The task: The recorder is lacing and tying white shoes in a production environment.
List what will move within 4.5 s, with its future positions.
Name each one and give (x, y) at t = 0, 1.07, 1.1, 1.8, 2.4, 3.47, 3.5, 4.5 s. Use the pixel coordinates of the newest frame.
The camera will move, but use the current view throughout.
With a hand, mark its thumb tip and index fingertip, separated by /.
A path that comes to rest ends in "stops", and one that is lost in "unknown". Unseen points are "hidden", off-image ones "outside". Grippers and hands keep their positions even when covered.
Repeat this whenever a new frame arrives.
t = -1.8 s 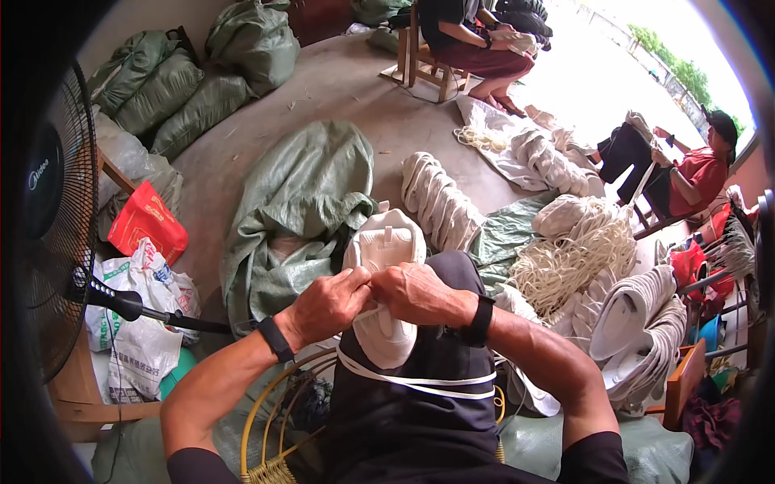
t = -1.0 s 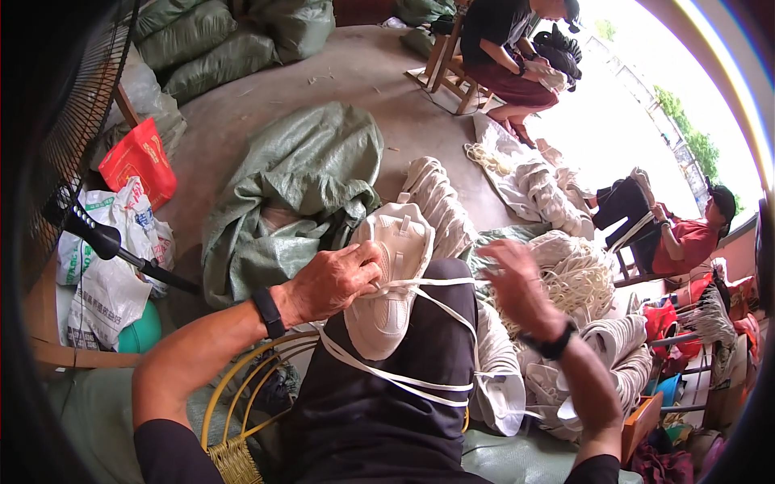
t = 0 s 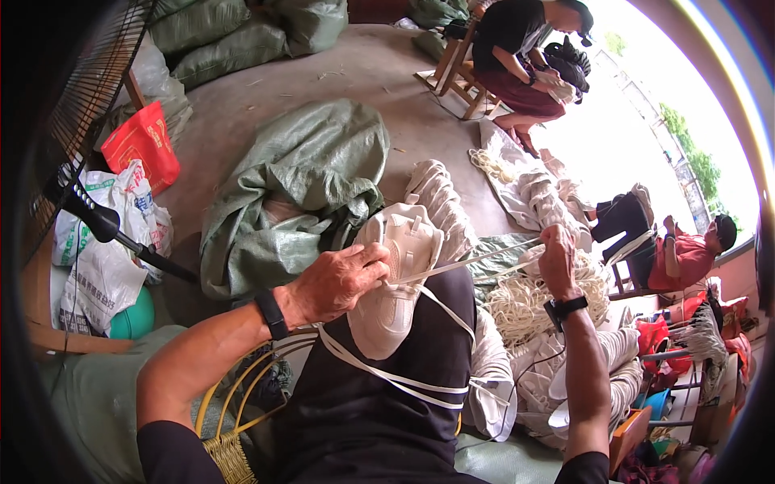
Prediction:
white flat shoelace: (406, 282) (428, 302) (428, 303) (401, 283) (405, 285) (386, 283) (387, 283) (394, 283)
left hand: (381, 286)/(381, 278) (424, 297)/(423, 287) (423, 298)/(421, 288) (240, 170)/(249, 184) (81, 247)/(85, 240) (93, 239)/(99, 230) (111, 230)/(116, 221) (373, 276)/(366, 287)
right hand: (550, 244)/(546, 238) (620, 270)/(603, 245) (619, 273)/(602, 249) (634, 280)/(632, 273) (671, 323)/(670, 314) (433, 293)/(435, 298) (433, 293)/(434, 298) (426, 289)/(426, 292)

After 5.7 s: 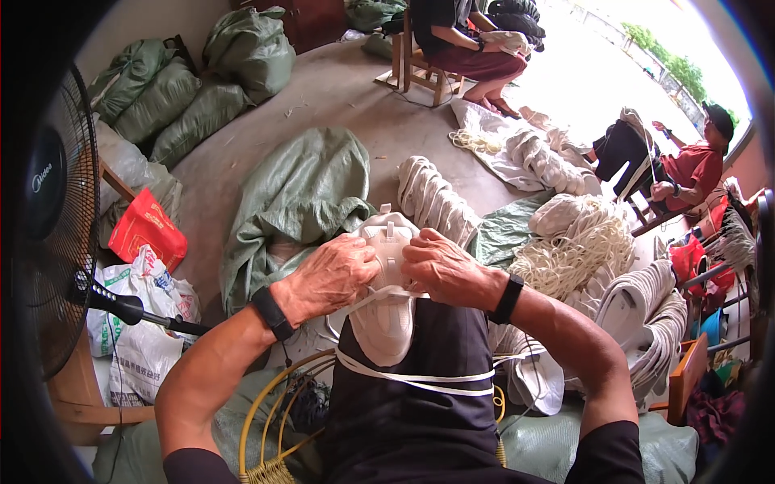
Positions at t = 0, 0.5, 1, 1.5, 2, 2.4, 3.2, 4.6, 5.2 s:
white flat shoelace: (387, 292) (389, 296) (389, 294) (381, 296) (409, 291) (410, 290) (394, 293) (392, 294) (385, 311)
left hand: (364, 281)/(371, 272) (381, 282)/(376, 284) (382, 246)/(377, 255) (366, 229)/(365, 241) (373, 233)/(373, 238) (368, 234)/(367, 240) (375, 218)/(379, 232) (114, 233)/(119, 240) (101, 263)/(101, 263)
right hand: (417, 290)/(416, 281) (402, 277)/(415, 279) (371, 227)/(376, 225) (408, 282)/(397, 276) (629, 216)/(632, 216) (644, 241)/(646, 244) (422, 302)/(425, 301) (432, 306)/(435, 295) (447, 287)/(451, 282)

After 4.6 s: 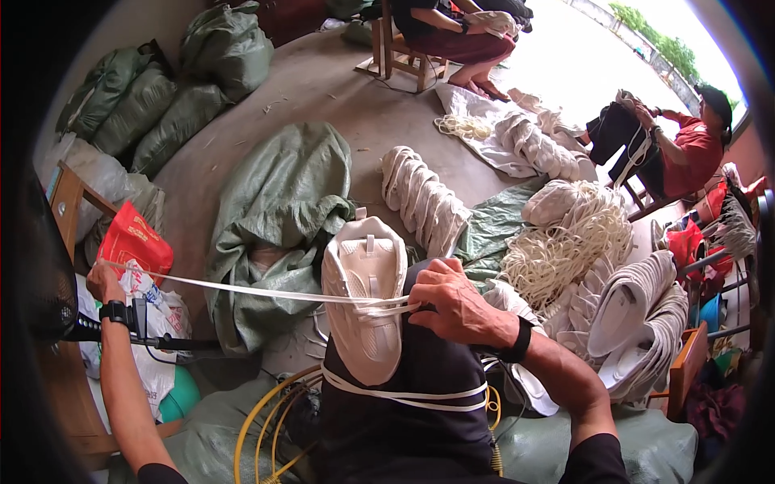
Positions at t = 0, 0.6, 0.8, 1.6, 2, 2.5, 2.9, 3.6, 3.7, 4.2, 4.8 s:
white flat shoelace: (375, 304) (370, 319) (368, 323) (375, 306) stops
left hand: (95, 258)/(102, 264) (87, 288)/(88, 288) (91, 292)/(91, 293) (90, 277)/(93, 271) (105, 318)/(110, 316) (152, 307)/(154, 299) (295, 288)/(297, 297) (323, 300)/(324, 291) (321, 297)/(322, 296) (334, 304)/(328, 317) (344, 324)/(344, 321)
right hand: (417, 322)/(419, 310) (432, 299)/(436, 295) (487, 283)/(493, 283) (670, 270)/(664, 280) (680, 276)/(678, 275) (578, 241)/(571, 238) (417, 301)/(420, 303) (407, 294)/(408, 295) stops

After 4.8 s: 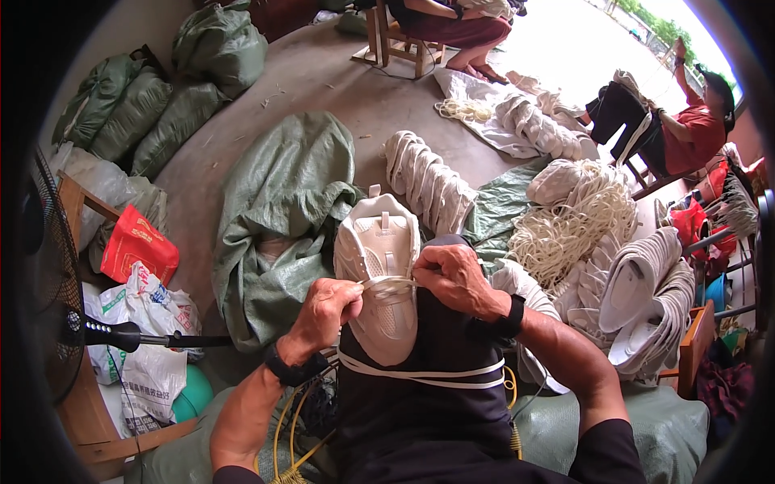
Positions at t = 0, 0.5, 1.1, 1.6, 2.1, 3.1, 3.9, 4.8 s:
white flat shoelace: (386, 286) (389, 286) (388, 288) (391, 287) (375, 293) (404, 276) (402, 278) (396, 275)
left hand: (359, 305)/(359, 302) (357, 277)/(355, 253) (375, 270)/(369, 272) (392, 259)/(382, 252) (373, 228)/(367, 236) (379, 286)/(376, 278) (386, 252)/(397, 236) (220, 231)/(223, 226)
right hand: (423, 273)/(423, 273) (422, 268)/(413, 250) (398, 254)/(407, 253) (366, 231)/(372, 228) (383, 285)/(375, 276) (578, 178)/(580, 177) (454, 276)/(451, 272) (456, 286)/(448, 271)

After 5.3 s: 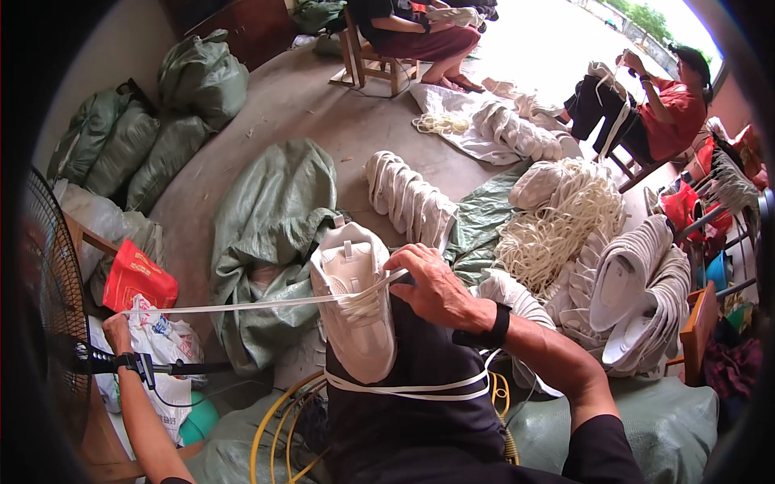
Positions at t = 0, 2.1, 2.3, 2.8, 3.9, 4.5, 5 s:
left hand: (123, 315)/(124, 317) (238, 281)/(246, 274) (197, 284)/(204, 270) (156, 349)/(158, 341) (207, 331)/(211, 327) (292, 302)/(304, 302) (325, 300)/(326, 304)
right hand: (395, 289)/(389, 268) (571, 204)/(567, 194) (587, 202)/(586, 195) (622, 215)/(622, 212) (400, 282)/(401, 280) (393, 286)/(397, 287) (389, 287)/(394, 283)

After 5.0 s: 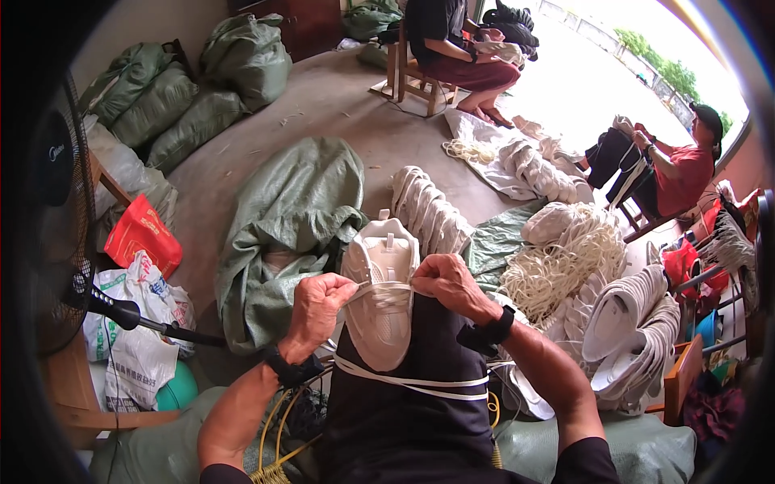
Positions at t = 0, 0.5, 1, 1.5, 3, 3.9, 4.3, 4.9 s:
left hand: (354, 285)/(353, 290) (358, 288)/(359, 294) (358, 284)/(352, 288) (364, 274)/(367, 254) (375, 246)/(372, 251) (374, 242)/(376, 246) (380, 240)/(384, 238) (369, 252)/(371, 253)
right hand: (415, 284)/(419, 282) (417, 285)/(418, 283) (415, 285)/(418, 283) (415, 281)/(411, 267) (413, 281)/(413, 276) (396, 282)/(389, 269) (387, 282)/(384, 275) (409, 188)/(410, 201)

